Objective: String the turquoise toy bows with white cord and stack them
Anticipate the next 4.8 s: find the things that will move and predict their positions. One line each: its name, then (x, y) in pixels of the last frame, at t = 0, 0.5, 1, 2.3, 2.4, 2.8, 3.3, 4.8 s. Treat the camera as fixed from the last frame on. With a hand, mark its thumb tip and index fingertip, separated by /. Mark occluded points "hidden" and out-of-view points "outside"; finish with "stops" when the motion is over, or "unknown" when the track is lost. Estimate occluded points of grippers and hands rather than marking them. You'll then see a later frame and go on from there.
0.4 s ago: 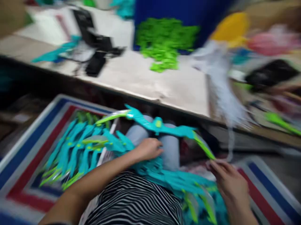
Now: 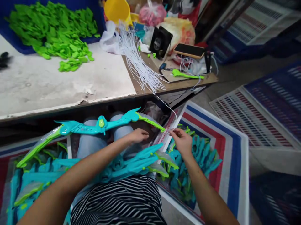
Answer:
turquoise toy bow with green tips: (101, 125) (101, 125) (102, 125) (122, 122) (118, 125) (114, 125) stops
white cord: (168, 108) (161, 108) (156, 107) (77, 151) (76, 148) (76, 139) (77, 138) (75, 138)
left hand: (148, 136)/(151, 136) (158, 134)/(162, 133) (155, 135)/(155, 135) (27, 149)/(46, 148) (14, 148)/(32, 146) (19, 130)/(30, 130) (24, 128)/(32, 127) (20, 124)/(22, 121)
right hand: (169, 130)/(171, 130) (166, 130)/(164, 132) (163, 132)/(165, 124) (87, 125)/(81, 119) (88, 127)/(85, 122) (90, 129)/(88, 124) stops

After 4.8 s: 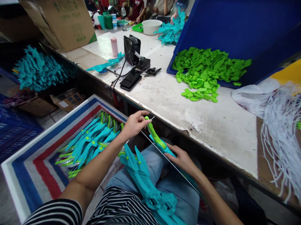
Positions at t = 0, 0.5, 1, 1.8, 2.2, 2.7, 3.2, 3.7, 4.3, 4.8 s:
turquoise toy bow with green tips: (180, 166) (174, 160) (168, 166) (193, 184) (195, 185) (200, 186) (199, 186) (201, 188) (198, 182) (191, 173)
white cord: (172, 164) (165, 164) (154, 121) (220, 196) (224, 200) (240, 205) (243, 211) (234, 203) (251, 209) (269, 209)
left hand: (151, 120)/(150, 117) (148, 123)/(146, 122) (145, 127)/(150, 128) (147, 121)/(147, 122) (149, 121)/(147, 122) (150, 123)/(153, 122) (154, 124)/(154, 128) (157, 126)/(158, 130) (157, 118)/(157, 120) (185, 166)/(196, 159)
right hand: (165, 153)/(162, 144) (148, 121)/(147, 122) (176, 101)/(179, 106) (148, 123)/(146, 122) (149, 122)/(144, 116) (154, 119)/(151, 122) (161, 122)/(157, 125) (163, 124)/(159, 126) (168, 142)/(164, 139) (185, 168)/(191, 155)

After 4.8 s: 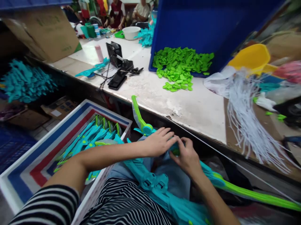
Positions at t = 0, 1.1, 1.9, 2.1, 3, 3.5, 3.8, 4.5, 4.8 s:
turquoise toy bow with green tips: (175, 149) (74, 140) (78, 135) (78, 133) hidden hidden hidden hidden hidden
turquoise toy bow with green tips: (161, 184) hidden hidden (153, 173) (165, 154) (171, 159) stops
white cord: (226, 157) (56, 145) hidden hidden hidden hidden hidden hidden hidden
heap of green plastic caps: (179, 81) (179, 81) (179, 81) (179, 81) (179, 81) (179, 81) (177, 86) (181, 101) (179, 99)
left hand: (169, 143)/(177, 136) (74, 142)/(71, 139) (83, 134)/(81, 130) (86, 132)/(86, 129) (161, 158)/(169, 145) (163, 119)/(166, 113) unknown

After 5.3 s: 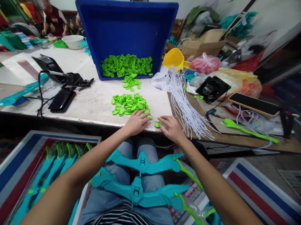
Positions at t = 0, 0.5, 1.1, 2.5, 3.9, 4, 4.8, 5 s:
turquoise toy bow with green tips: (142, 164) (141, 163) (141, 162) (141, 156) stops
small green plastic cap: (158, 125) (157, 127) (140, 162) hidden hidden hidden hidden hidden
small green plastic cap: hidden hidden hidden (155, 119) (141, 158) (141, 157) (141, 159) (140, 160)
left hand: (147, 122)/(150, 120) (141, 144)/(143, 141) (144, 156)/(135, 159) (139, 162)/(135, 157) (145, 155)/(134, 153) (145, 155)/(134, 153) (144, 157)/(136, 153) (142, 158)/(138, 152)
right hand: (160, 124)/(156, 119) (155, 130)/(154, 125) (140, 165)/(137, 162) (155, 116)/(153, 117) (139, 157)/(142, 149) (139, 158)/(141, 149) stops

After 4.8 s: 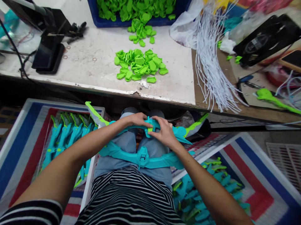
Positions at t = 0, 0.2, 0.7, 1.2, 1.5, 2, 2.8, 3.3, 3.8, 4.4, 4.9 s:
turquoise toy bow with green tips: (142, 157) (142, 157) (142, 157) (143, 158) (144, 156) (142, 158) (142, 153) (141, 156) (145, 155) (145, 151) (145, 153)
small green plastic cap: (150, 130) (149, 131) (149, 122) (151, 124) stops
small green plastic cap: (151, 80) (151, 80) (150, 78) (168, 88) (168, 90) (142, 157) (141, 156) (142, 154) (145, 154) hidden hidden
small green plastic cap: hidden hidden hidden hidden hidden hidden hidden (162, 73) (163, 67) (173, 93) (145, 154)
left hand: (155, 128)/(145, 125) (152, 129)/(147, 123) (143, 130)/(154, 125) (148, 153)/(143, 151) (147, 149)/(145, 149) (148, 147)/(139, 150) (144, 152)/(143, 148) (143, 152)/(144, 142) (140, 173)/(149, 144) (151, 138)/(143, 146) (149, 145)/(138, 145)
right hand: (149, 130)/(151, 119) (148, 131)/(149, 120) (151, 80)/(149, 78) (169, 85)/(173, 89) (166, 94)/(166, 93) (143, 162)/(140, 159) (139, 158)/(140, 142) (141, 153)/(141, 144) (161, 70)/(162, 72) (172, 94)/(168, 88) (145, 157)/(142, 153)

